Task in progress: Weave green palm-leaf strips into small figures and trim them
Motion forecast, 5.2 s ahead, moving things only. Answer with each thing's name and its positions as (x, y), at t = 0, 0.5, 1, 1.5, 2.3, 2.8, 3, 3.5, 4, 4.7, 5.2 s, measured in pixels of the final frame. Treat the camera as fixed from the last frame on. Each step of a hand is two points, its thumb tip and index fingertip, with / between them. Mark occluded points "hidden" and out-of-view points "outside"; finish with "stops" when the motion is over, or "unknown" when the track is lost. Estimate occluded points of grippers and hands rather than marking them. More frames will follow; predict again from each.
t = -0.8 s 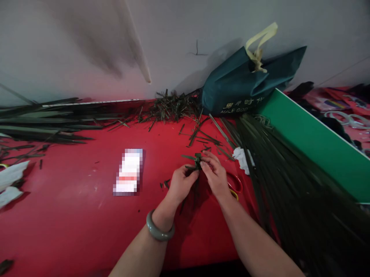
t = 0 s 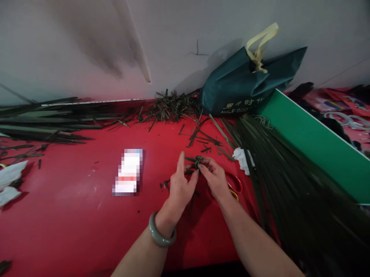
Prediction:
woven green palm-leaf figure: (197, 165) (194, 165) (196, 168) (196, 167) (189, 166) (185, 161) (189, 162) (193, 168) (195, 170) (189, 168) (190, 169)
left hand: (196, 172)/(184, 153) (196, 169)/(196, 162) (198, 172)/(199, 164) (198, 171)/(200, 165) (191, 169)/(190, 163) (187, 165)/(187, 160) (190, 167)/(190, 161) (193, 171)/(194, 165) (195, 175)/(197, 169) (193, 170)/(192, 168) (191, 170)/(191, 169)
right hand: (199, 165)/(198, 163) (199, 166)/(195, 165) (198, 168)/(195, 163) (199, 167)/(196, 161) (199, 169)/(198, 163) (192, 160)/(189, 156) (193, 158)/(186, 156) (194, 170)/(190, 166) (197, 174)/(195, 172) (194, 170)/(194, 173) (196, 170)/(195, 175)

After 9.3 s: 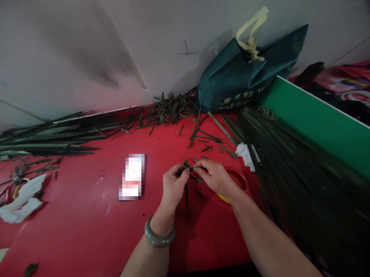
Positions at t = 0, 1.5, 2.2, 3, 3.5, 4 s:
woven green palm-leaf figure: (187, 167) (187, 167) (185, 166) (186, 166) (186, 167) (177, 163)
left hand: (189, 169)/(190, 166) (188, 169)/(188, 166) (187, 168)/(187, 167) (187, 169)/(186, 166) (187, 169)/(185, 167) (179, 163)/(178, 163)
right hand: (196, 169)/(192, 172) (191, 170)/(192, 172) (191, 169)/(190, 170) (191, 169)/(190, 171) (191, 169)/(190, 171) (191, 168)/(190, 162)

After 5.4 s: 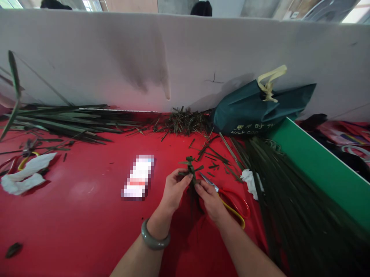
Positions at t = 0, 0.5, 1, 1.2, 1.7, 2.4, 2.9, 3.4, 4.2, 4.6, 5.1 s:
woven green palm-leaf figure: (191, 172) (195, 174) (201, 178) (201, 178) (198, 178) (194, 176) (197, 174) (191, 175) (194, 179) (193, 178) (197, 179)
left hand: (192, 175)/(190, 173) (192, 176)/(195, 175) (198, 180)/(199, 181) (199, 180)/(200, 178) (199, 182)/(199, 181) (193, 177)/(193, 175) (185, 172)/(186, 172) (192, 176)/(192, 173) (195, 179)/(194, 179) (193, 177)/(192, 178) (197, 181)/(198, 179)
right hand: (195, 185)/(192, 189) (202, 179)/(200, 177) (204, 178)/(201, 175) (204, 178)/(201, 176) (202, 179)/(200, 179) (195, 184)/(196, 186) (197, 183)/(197, 185) (204, 180)/(200, 178) (200, 182)/(198, 182) (202, 180)/(200, 179) (201, 180)/(197, 180)

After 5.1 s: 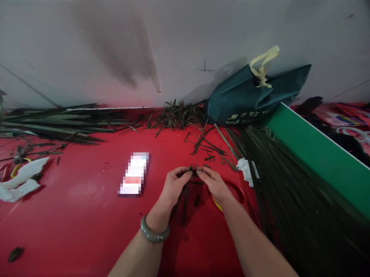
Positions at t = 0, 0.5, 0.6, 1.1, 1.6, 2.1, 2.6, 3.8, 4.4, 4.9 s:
right hand: (196, 173)/(192, 172) (195, 176)/(195, 175) (195, 176)/(195, 176) (195, 176)/(195, 177) (195, 175)/(193, 175) (203, 166)/(203, 165) (198, 171)/(197, 170) (191, 177)/(190, 178) (192, 177)/(190, 180) (195, 173)/(195, 176)

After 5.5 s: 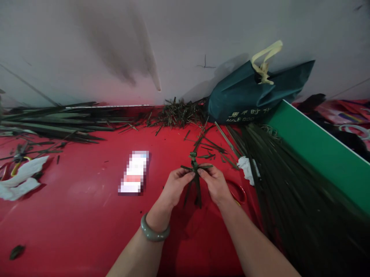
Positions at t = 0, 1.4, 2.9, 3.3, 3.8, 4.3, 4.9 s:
woven green palm-leaf figure: (195, 168) (194, 167) (195, 168) (188, 165) (193, 165) stops

